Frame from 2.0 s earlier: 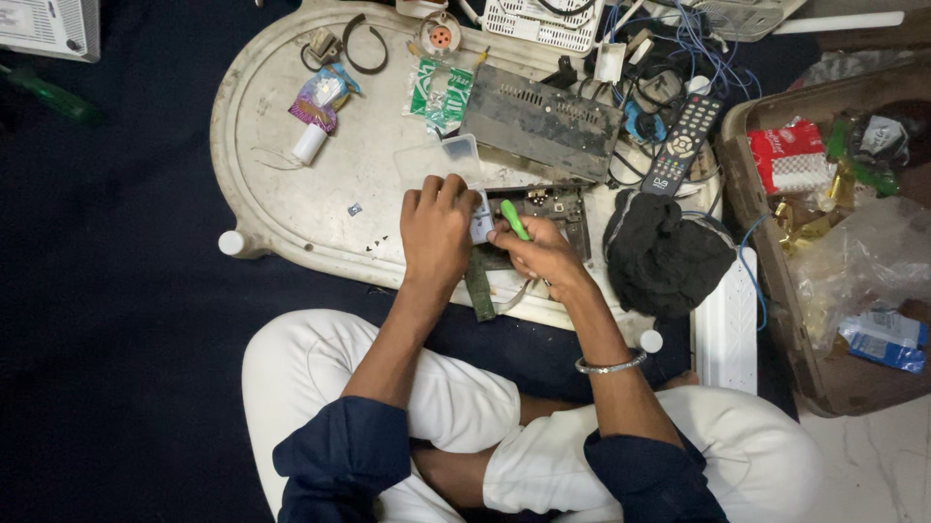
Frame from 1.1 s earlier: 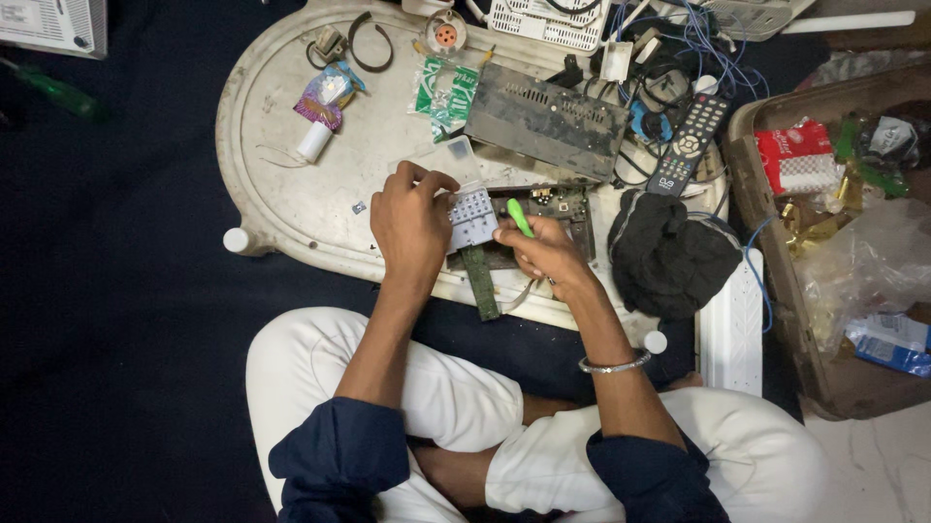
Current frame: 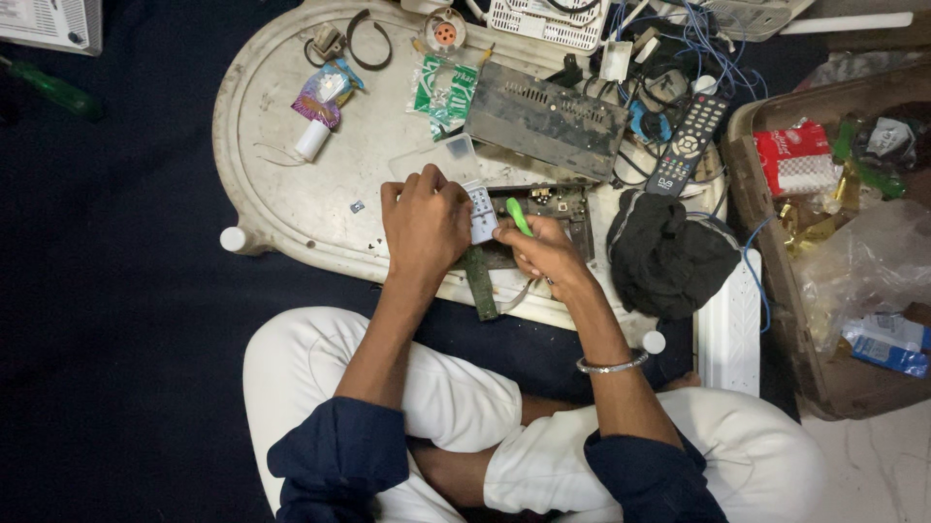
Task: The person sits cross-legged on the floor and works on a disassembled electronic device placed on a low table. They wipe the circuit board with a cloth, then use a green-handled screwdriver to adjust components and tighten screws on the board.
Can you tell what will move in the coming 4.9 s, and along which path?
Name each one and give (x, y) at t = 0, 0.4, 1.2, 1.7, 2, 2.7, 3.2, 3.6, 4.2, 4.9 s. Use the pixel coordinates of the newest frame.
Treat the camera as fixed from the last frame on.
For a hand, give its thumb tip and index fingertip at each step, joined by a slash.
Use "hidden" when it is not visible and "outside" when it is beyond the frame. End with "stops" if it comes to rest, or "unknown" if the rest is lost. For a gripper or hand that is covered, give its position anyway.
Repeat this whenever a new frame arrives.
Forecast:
green-handled screwdriver: (521, 221) (519, 219) (530, 212) (534, 210) (533, 210) (537, 209) (537, 208) (537, 208) (592, 183) (574, 183)
screwdriver bit case with clear lid: (477, 212) (478, 211) (473, 212) (470, 212) (465, 206) (418, 186) stops
thin silver screwdriver bit: hidden hidden hidden (423, 185) (420, 177) (376, 169) (372, 172) (387, 189) hidden hidden
short dark screwdriver bit: hidden hidden (554, 275) (554, 273) (553, 274) (555, 272) (554, 271) (553, 271) (538, 193) (505, 190)
left hand: (467, 207)/(459, 201) (461, 206)/(457, 197) (450, 183)/(446, 177) (437, 177)/(435, 179) (420, 172)/(420, 175) (375, 168)/(373, 169) (369, 171)/(370, 174) (393, 185)/(385, 189) (505, 203)/(499, 200) (489, 193)/(491, 194)
right hand: (497, 233)/(498, 236) (496, 233)/(498, 236) (509, 222)/(509, 226) (511, 219)/(510, 222) (510, 215)/(505, 217) (515, 211)/(502, 213) (514, 211)/(502, 213) (514, 211)/(502, 213) (587, 179)/(585, 176) (545, 189)/(565, 172)

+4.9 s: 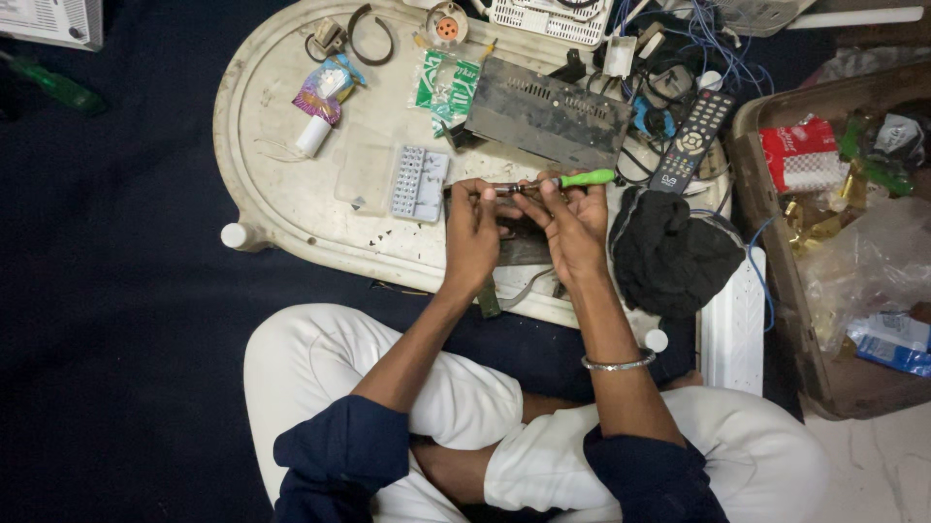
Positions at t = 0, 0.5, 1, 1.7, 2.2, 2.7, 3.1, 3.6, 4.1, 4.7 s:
green-handled screwdriver: (576, 180) (582, 186) (604, 220) (611, 210) (611, 208) (568, 223) (574, 233) (566, 238) (558, 241) (556, 237)
thin silver screwdriver bit: hidden hidden hidden (529, 207) (530, 208) (516, 193) stops
short dark screwdriver bit: (506, 187) (514, 191) (564, 283) (564, 283) (564, 283) (564, 283) (564, 283) (564, 283) hidden hidden
left hand: (491, 190)/(492, 191) (497, 193)/(497, 191) (519, 203)/(519, 200) (526, 209)/(525, 201) (516, 204)/(520, 197) (503, 187)/(504, 178) (498, 187)/(500, 181) (504, 188)/(507, 177) (508, 196)/(511, 186) (519, 200)/(528, 190)
right hand: (547, 186)/(567, 169) (552, 190)/(568, 178) (573, 212)/(573, 212) (576, 208)/(589, 200) (599, 196)/(577, 203) (561, 218)/(553, 204) (553, 220)/(545, 212) (535, 235)/(541, 214) (529, 234)/(535, 219) (537, 225)/(536, 233)

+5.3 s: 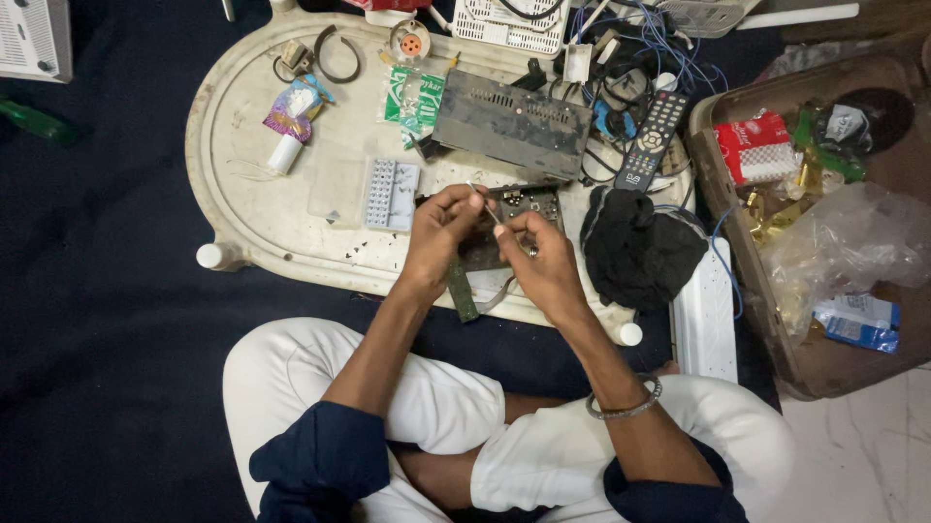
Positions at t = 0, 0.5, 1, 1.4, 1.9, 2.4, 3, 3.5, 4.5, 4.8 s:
left hand: (477, 201)/(486, 195) (493, 212)/(502, 209) (492, 209)/(501, 203) (491, 210)/(499, 200) (491, 208)/(500, 199) (477, 197)/(489, 192) (464, 186)/(476, 181) (457, 183)/(470, 178) (462, 186)/(476, 180) (460, 184)/(478, 179)
right hand: (497, 231)/(501, 239) (499, 232)/(505, 230) (496, 230)/(505, 226) (498, 231)/(505, 227) (509, 220)/(497, 222) (504, 230)/(494, 235) (503, 229)/(492, 241) (501, 231)/(492, 242) (502, 230)/(489, 233) (499, 241)/(516, 223)

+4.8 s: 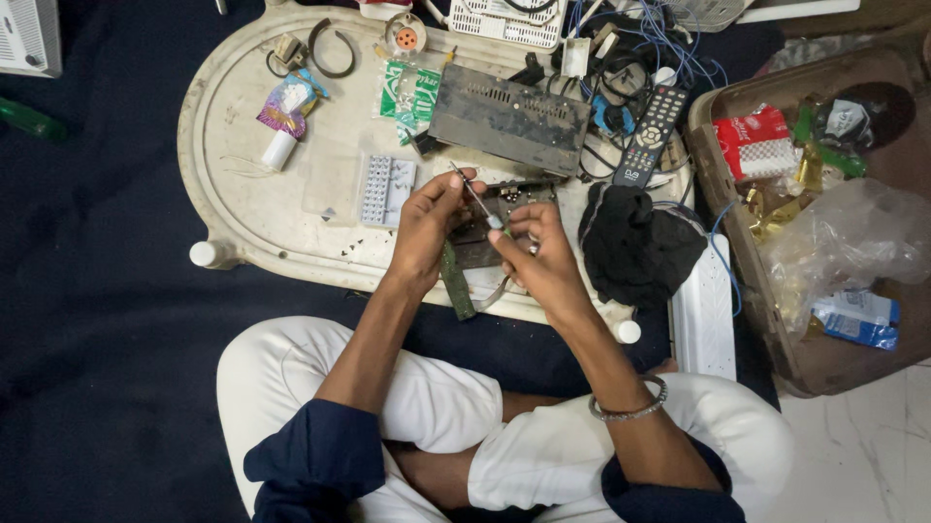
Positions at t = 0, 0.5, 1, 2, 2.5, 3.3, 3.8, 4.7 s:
green-handled screwdriver: (512, 243) (568, 208) (584, 189) (563, 226) (552, 231) (540, 245) hidden hidden
thin silver screwdriver bit: (468, 189) (501, 196) (528, 201) (524, 215) (520, 218) (515, 231) hidden hidden
left hand: (456, 179)/(474, 175) (476, 194)/(489, 200) (495, 243)/(481, 190) (492, 272)/(484, 211) (489, 267)/(502, 214) (486, 266)/(500, 227) (491, 267)/(493, 210) (486, 262)/(493, 213)
right hand: (495, 237)/(513, 219) (533, 210)/(532, 194) (555, 195)/(571, 184) (544, 224)/(545, 208) (542, 231)/(542, 214) (526, 247)/(527, 227) (514, 258)/(517, 232) (511, 256)/(517, 232)

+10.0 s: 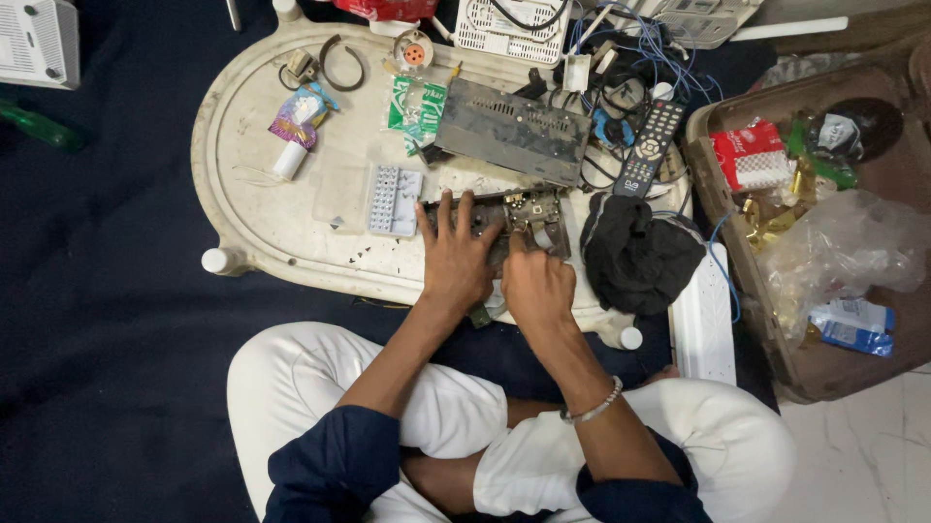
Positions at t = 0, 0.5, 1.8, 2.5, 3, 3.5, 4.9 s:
right hand: (511, 263)/(520, 246) (518, 267)/(520, 243) (515, 262)/(522, 243) (511, 263)/(520, 245) (510, 265)/(520, 244) (511, 262)/(520, 240) (578, 205)/(595, 209)

